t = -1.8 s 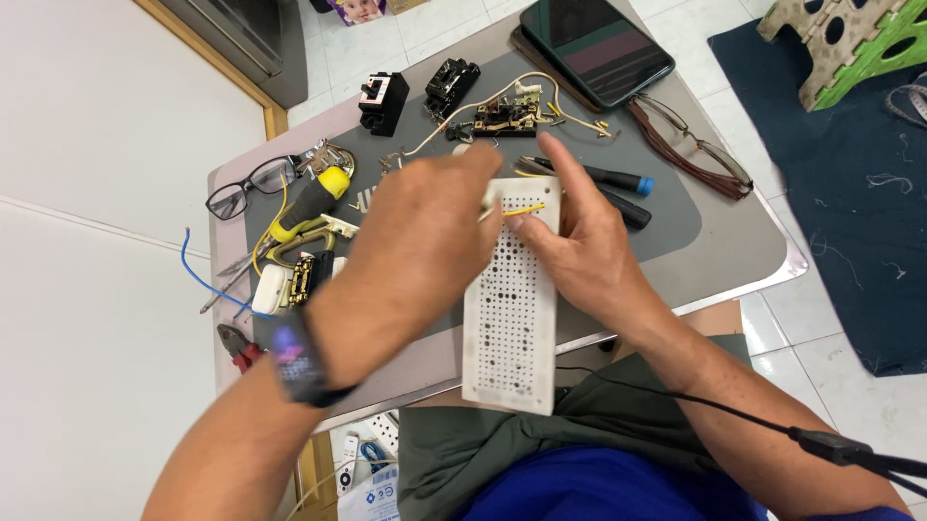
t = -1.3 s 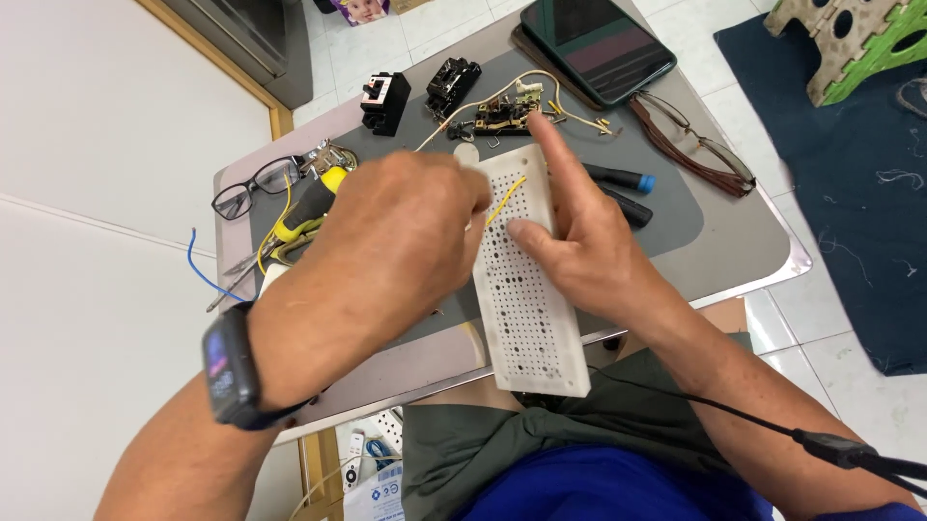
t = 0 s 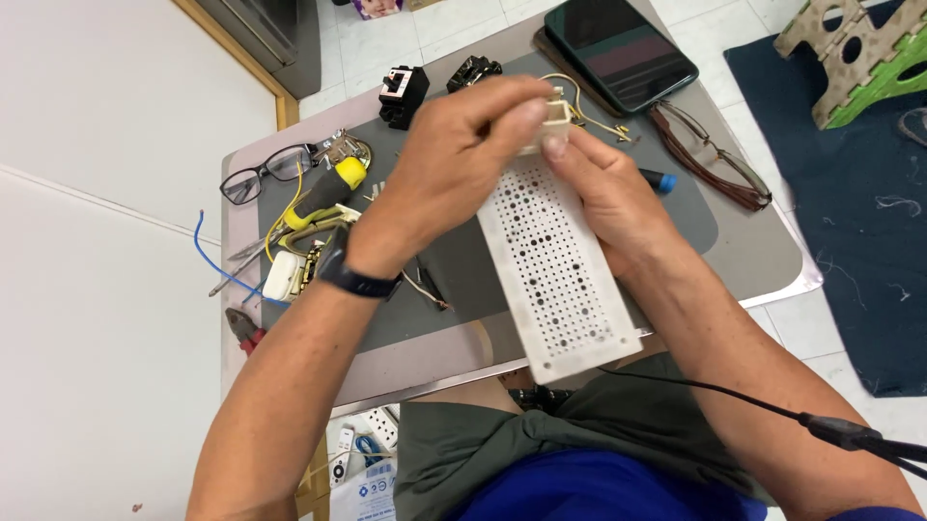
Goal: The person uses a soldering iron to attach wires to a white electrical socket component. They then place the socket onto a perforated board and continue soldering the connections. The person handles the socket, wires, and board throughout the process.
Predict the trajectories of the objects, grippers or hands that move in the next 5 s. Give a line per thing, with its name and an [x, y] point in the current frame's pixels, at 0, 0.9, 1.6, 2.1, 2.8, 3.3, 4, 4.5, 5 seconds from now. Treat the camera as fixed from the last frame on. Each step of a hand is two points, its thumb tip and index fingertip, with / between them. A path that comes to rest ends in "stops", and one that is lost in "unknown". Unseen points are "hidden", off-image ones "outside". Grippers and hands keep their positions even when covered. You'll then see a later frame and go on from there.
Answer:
white perforated board: [555, 260] [534, 249] [539, 251] [539, 263] [530, 266] [526, 261] [502, 256] stops
white socket with blue and yellow wires: [547, 123] [560, 113] [570, 111] [535, 139] [480, 187] [474, 179] [464, 190] stops
left hand: [532, 110]/[546, 96] [454, 143]/[461, 143] [477, 164]/[480, 156] [495, 170]/[481, 146] [476, 213]/[477, 165] [468, 202]/[456, 175] [469, 199]/[448, 168] stops
right hand: [548, 144]/[529, 132] [555, 144]/[539, 129] [567, 143]/[543, 136] [535, 175]/[534, 160] [519, 208]/[511, 129] [503, 211]/[499, 140] [516, 184]/[501, 148] [509, 192]/[493, 159] [500, 197]/[493, 178]

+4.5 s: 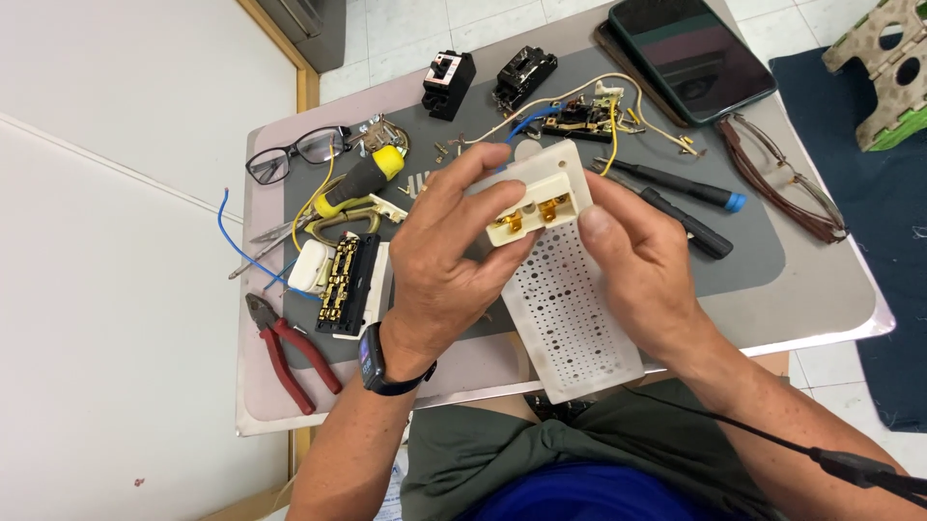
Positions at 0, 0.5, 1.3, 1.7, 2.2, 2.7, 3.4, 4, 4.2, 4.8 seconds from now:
white perforated board: [562, 275] [567, 273] [561, 277] [628, 312] [622, 337] [605, 319] [617, 320] [589, 289] [577, 293] [579, 286]
white socket with blue and yellow wires: [532, 208] [531, 205] [520, 203] [636, 230] [624, 266] [605, 247] [609, 228] [540, 207] [520, 213] [515, 211]
small metal screw: hidden hidden hidden hidden [431, 239] [461, 278] hidden hidden hidden hidden
left hand: [537, 217]/[519, 188] [535, 217]/[520, 180] [533, 213]/[520, 173] [376, 124]/[343, 148] [414, 257]/[414, 268] [441, 288]/[423, 307] [585, 238]/[584, 247] [464, 186]/[494, 178] [450, 178]/[474, 165] [452, 151]/[448, 153]
right hand: [586, 214]/[561, 171] [575, 218]/[559, 192] [539, 189]/[531, 193] [666, 224]/[652, 233] [647, 264]/[628, 261] [622, 244]/[607, 241] [602, 236]/[601, 263] [537, 201]/[559, 245] [517, 207]/[549, 235] [704, 197]/[723, 169]

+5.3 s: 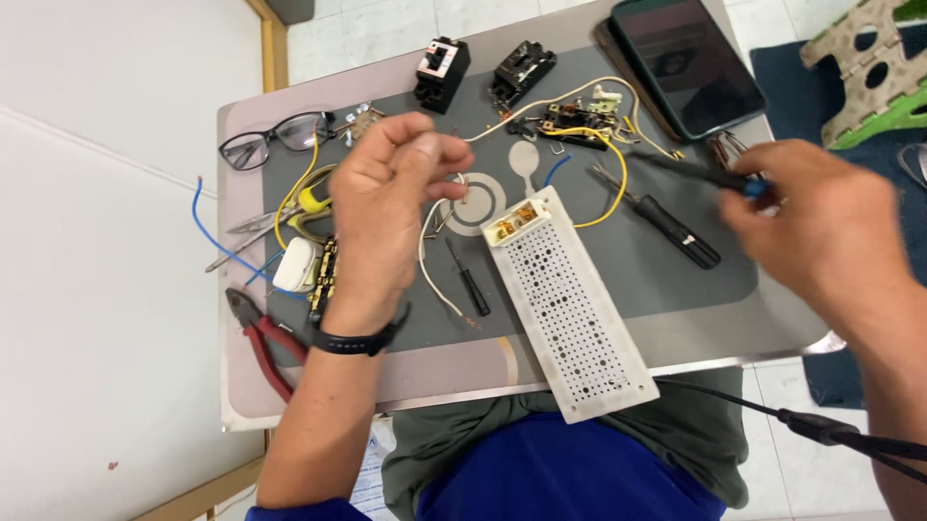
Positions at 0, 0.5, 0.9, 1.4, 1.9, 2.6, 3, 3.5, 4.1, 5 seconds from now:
white perforated board: [571, 305] [571, 305] [571, 305] [571, 305] [571, 305] [574, 300] [589, 309] [579, 306] stops
white socket with blue and yellow wires: [514, 223] [514, 223] [514, 223] [514, 223] [514, 223] [535, 224] [565, 234] [563, 245] stops
black screwdriver with blue cap: [702, 172] [686, 178] [659, 179] [644, 173] [664, 168] [711, 226] [760, 249] [786, 258] [791, 296] [707, 303]
small metal screw: hidden hidden [524, 168] [523, 169] [542, 164] [572, 225] [584, 238] [590, 246] [586, 258] [566, 245]
left hand: [430, 143]/[435, 132] [504, 159]/[511, 163] [514, 159]/[521, 159] [515, 159]/[516, 160] [528, 246]/[487, 178] [547, 260]/[538, 184] [556, 262]/[559, 199] [548, 264]/[556, 226] [539, 265]/[550, 228] [537, 263]/[554, 225]
right hand: [732, 192]/[742, 167] [753, 182]/[767, 162] [720, 191]/[728, 173] [663, 168]/[688, 164] [700, 161]/[722, 158] [739, 218]/[772, 208] [779, 238]/[822, 220] [839, 256]/[876, 223] [805, 295]/[875, 277] [698, 337]/[713, 321]

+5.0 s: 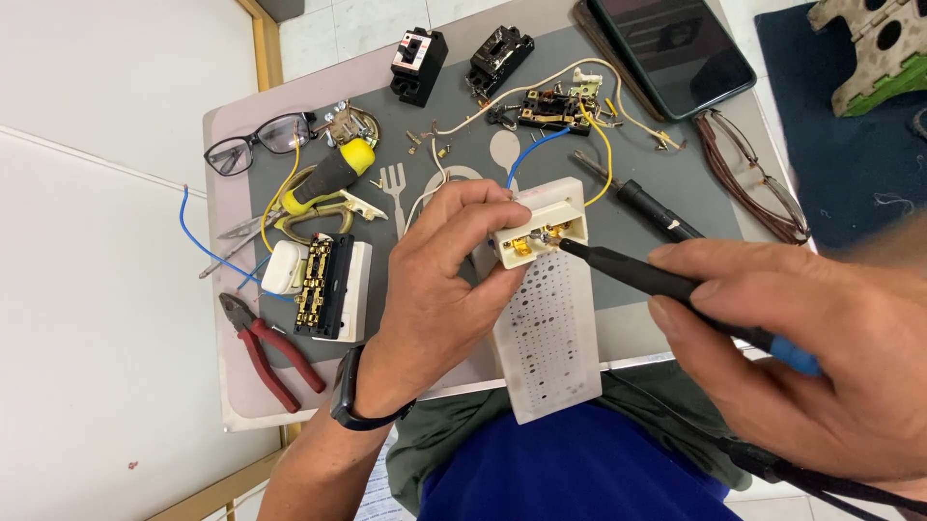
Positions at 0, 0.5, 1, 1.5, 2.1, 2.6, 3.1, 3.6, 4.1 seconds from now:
white socket with blue and yellow wires: [539, 234] [534, 234] [527, 229] [527, 214] [500, 204] [519, 201] stops
black screwdriver with blue cap: [681, 292] [643, 300] [622, 271] [587, 224] [555, 193] [535, 173] [525, 172] [522, 174] [531, 165]
small metal screw: [537, 239] [530, 241] [520, 229] hidden hidden hidden hidden hidden hidden
left hand: [513, 258]/[525, 219] [505, 254]/[516, 217] [506, 246]/[510, 212] [521, 230]/[522, 201] [494, 220]/[525, 204] [511, 215]/[517, 190] [509, 216]/[510, 186] [510, 221]/[513, 193] [506, 217]/[510, 195]
right hand: [673, 328]/[688, 311] [641, 332]/[670, 346] [598, 296]/[650, 279] [553, 227]/[668, 239] [551, 159]/[541, 164] [527, 151]/[583, 112] [534, 161]/[564, 128] [514, 174]/[575, 144] [533, 175]/[554, 130]

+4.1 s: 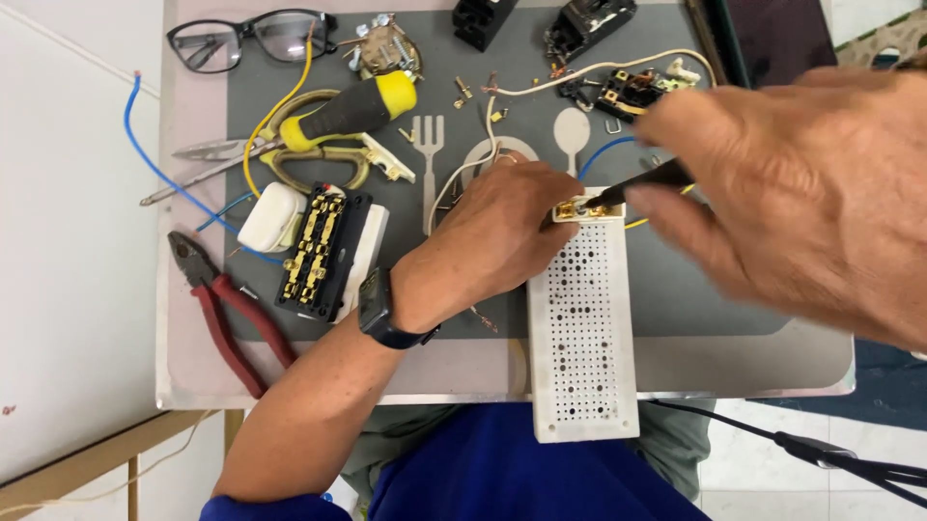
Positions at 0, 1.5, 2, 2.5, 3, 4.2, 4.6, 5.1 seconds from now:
black screwdriver with blue cap: [645, 181] [633, 192] [624, 198] [622, 194] [620, 190] [648, 182] [632, 194] [623, 197]
left hand: [572, 221]/[579, 197] [572, 232]/[577, 207] [573, 226]/[595, 187] [569, 227]/[577, 206] [573, 228]/[583, 194] [571, 225]/[567, 213] [574, 228]/[575, 198] [571, 225]/[564, 219]
right hand: [643, 193]/[691, 149] [625, 158]/[744, 148] [623, 169]/[723, 140] [587, 181]/[691, 152] [621, 184]/[708, 167] [610, 193]/[711, 166] [651, 188]/[723, 173] [611, 192]/[708, 170]

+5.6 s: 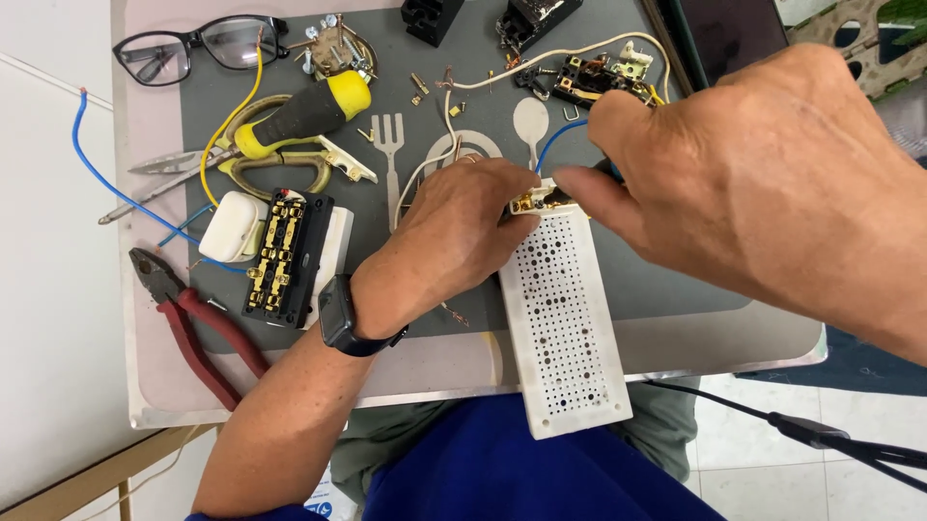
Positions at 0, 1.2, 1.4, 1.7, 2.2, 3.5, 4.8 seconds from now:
black screwdriver with blue cap: [597, 174] [590, 174] [596, 168] [603, 170] [601, 172] [573, 187] [566, 191]
left hand: [530, 217]/[534, 181] [532, 217]/[534, 183] [527, 217]/[521, 206] [531, 219]/[534, 181] [532, 219]/[526, 199] [529, 214]/[525, 197] [532, 219]/[530, 184]
right hand: [566, 175]/[671, 154] [577, 180]/[658, 154] [577, 171]/[653, 142] [579, 176]/[673, 164] [576, 180]/[652, 152] [568, 189]/[618, 164] [572, 186]/[610, 160]

